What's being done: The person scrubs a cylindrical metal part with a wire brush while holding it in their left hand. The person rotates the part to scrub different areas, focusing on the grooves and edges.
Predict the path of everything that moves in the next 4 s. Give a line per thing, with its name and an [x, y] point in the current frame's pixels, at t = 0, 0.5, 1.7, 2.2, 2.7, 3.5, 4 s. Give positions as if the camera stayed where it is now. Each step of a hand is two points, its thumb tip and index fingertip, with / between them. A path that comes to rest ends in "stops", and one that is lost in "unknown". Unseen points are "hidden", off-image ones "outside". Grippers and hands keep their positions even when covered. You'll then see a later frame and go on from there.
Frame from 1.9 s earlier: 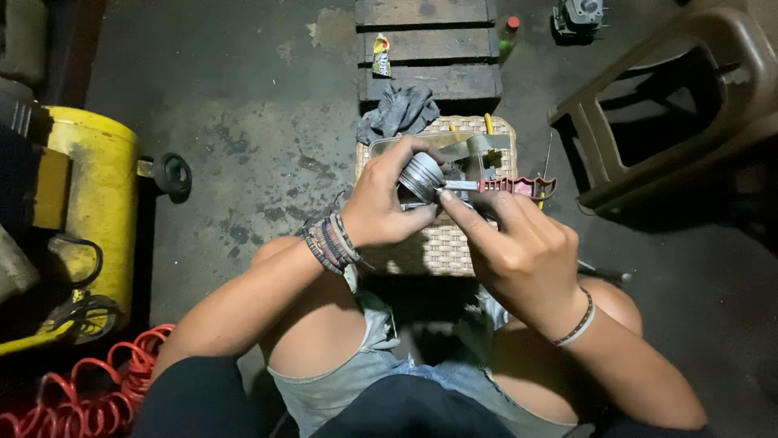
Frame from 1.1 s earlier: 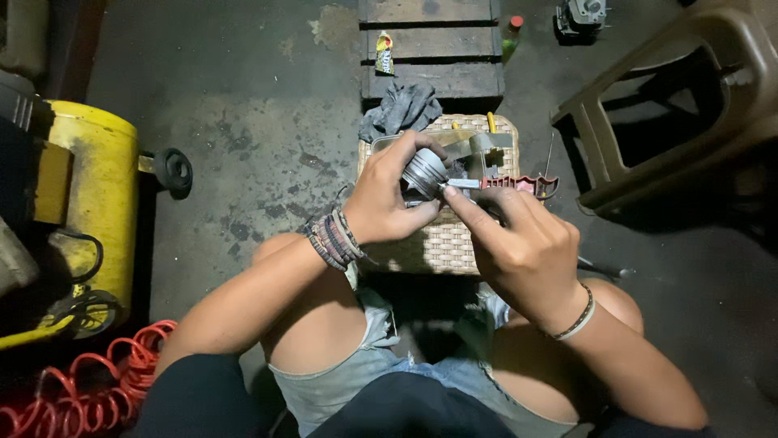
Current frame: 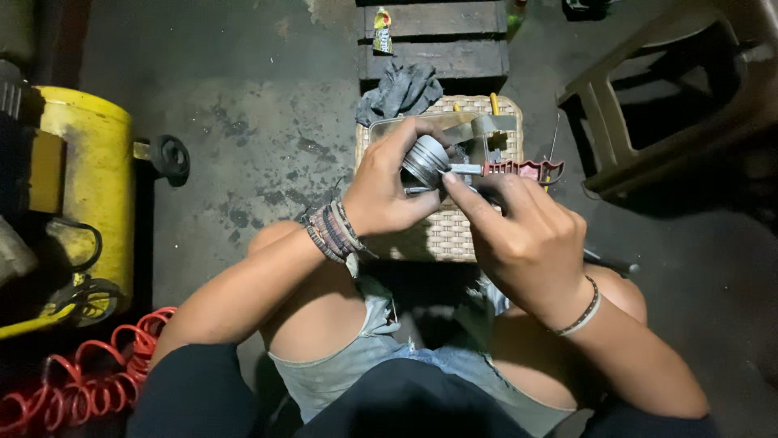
long T-handle metal tool: [609, 262] [609, 265] [613, 260] [622, 227] [635, 242] [622, 243] [619, 244]

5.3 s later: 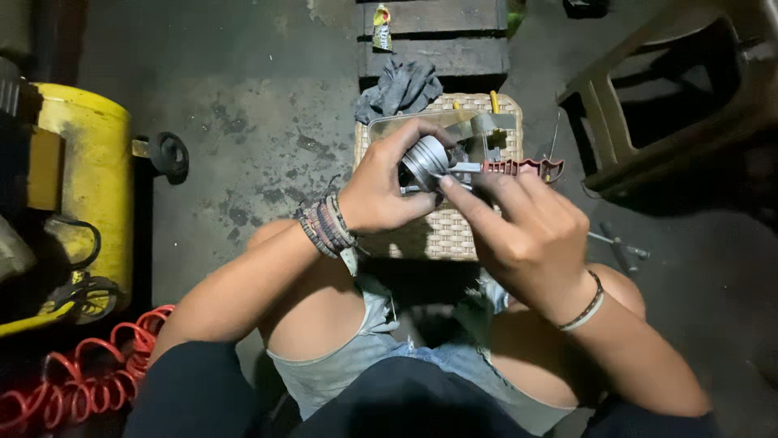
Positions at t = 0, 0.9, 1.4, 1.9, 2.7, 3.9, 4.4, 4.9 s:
grooved metal piston: [427, 161] [429, 164] [430, 170] stops
left hand: [438, 189]/[448, 143] [446, 191]/[442, 146] [453, 194]/[445, 153] [454, 191]/[445, 153] [446, 193]/[449, 158] [446, 186]/[448, 161] [451, 193]/[448, 159] [444, 188]/[448, 154]
right hand: [480, 192]/[443, 181] [495, 189]/[455, 177] [489, 203]/[460, 182] [493, 201]/[451, 185] [496, 202]/[459, 186] [490, 201]/[453, 189] [494, 207]/[456, 185] [500, 208]/[452, 182]

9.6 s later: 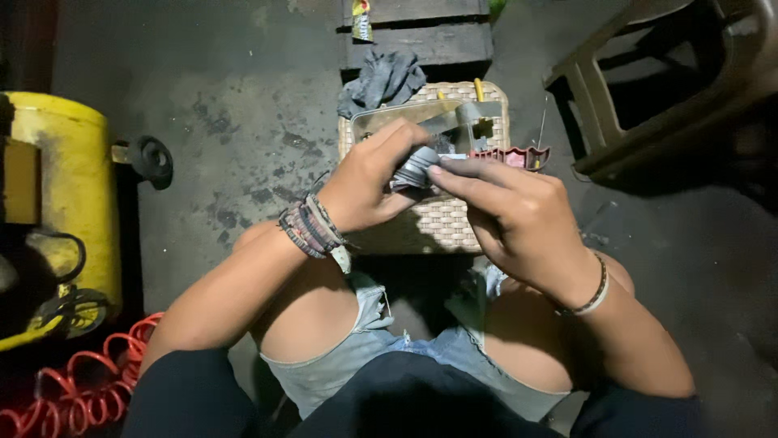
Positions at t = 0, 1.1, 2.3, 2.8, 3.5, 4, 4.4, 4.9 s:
left hand: [427, 180]/[430, 148] [436, 191]/[431, 143] [428, 183]/[433, 151] [418, 185]/[432, 151] [409, 191]/[429, 147] [409, 188]/[432, 145] [420, 186]/[432, 144] [418, 187]/[432, 147]

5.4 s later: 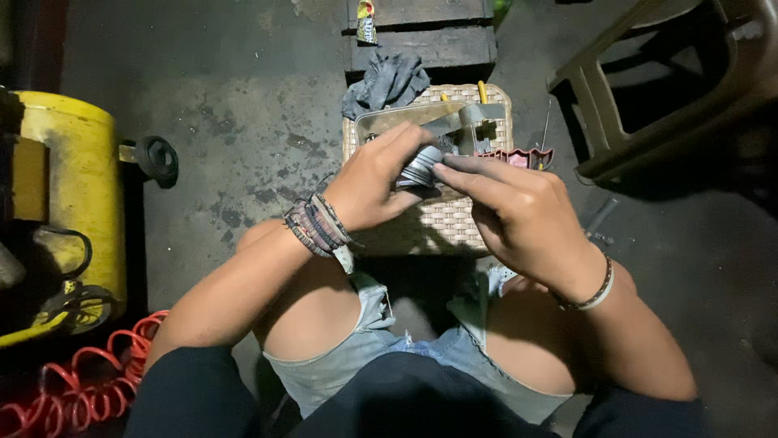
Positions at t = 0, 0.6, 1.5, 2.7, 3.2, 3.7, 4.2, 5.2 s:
left hand: [418, 188]/[433, 149] [414, 188]/[433, 150] [413, 193]/[432, 155] [432, 186]/[433, 127] [426, 181]/[423, 156] [416, 187]/[417, 164] stops

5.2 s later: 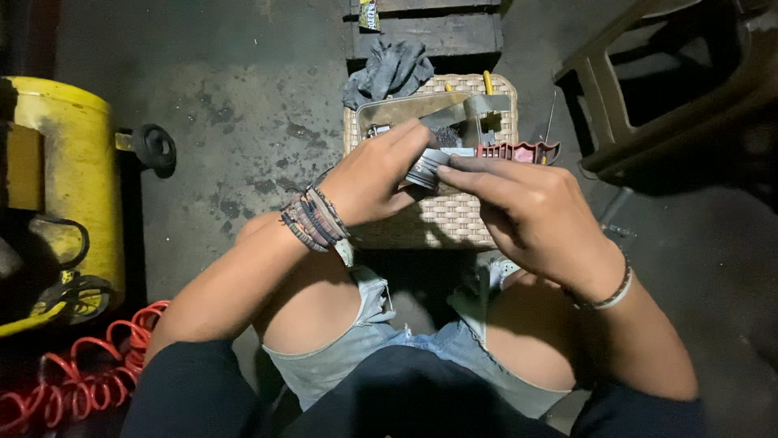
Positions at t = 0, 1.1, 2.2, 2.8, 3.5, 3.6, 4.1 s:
grooved metal piston: [427, 169] [425, 171] [423, 166] [414, 162] [417, 162] [415, 158] [401, 139]
long T-handle metal tool: [604, 225] [597, 224] [604, 225] [613, 210] [592, 201] [573, 212] [588, 194]
left hand: [418, 182]/[423, 157] [411, 187]/[417, 160] [424, 178]/[425, 154] [431, 172]/[433, 135] [432, 172]/[434, 136] [430, 161]/[433, 136] [416, 163]/[419, 115]
right hand: [491, 204]/[444, 175] [485, 193]/[438, 174] [492, 196]/[448, 170] [507, 189]/[469, 157] [495, 205]/[445, 161] [479, 221]/[426, 166] [491, 188]/[456, 148]

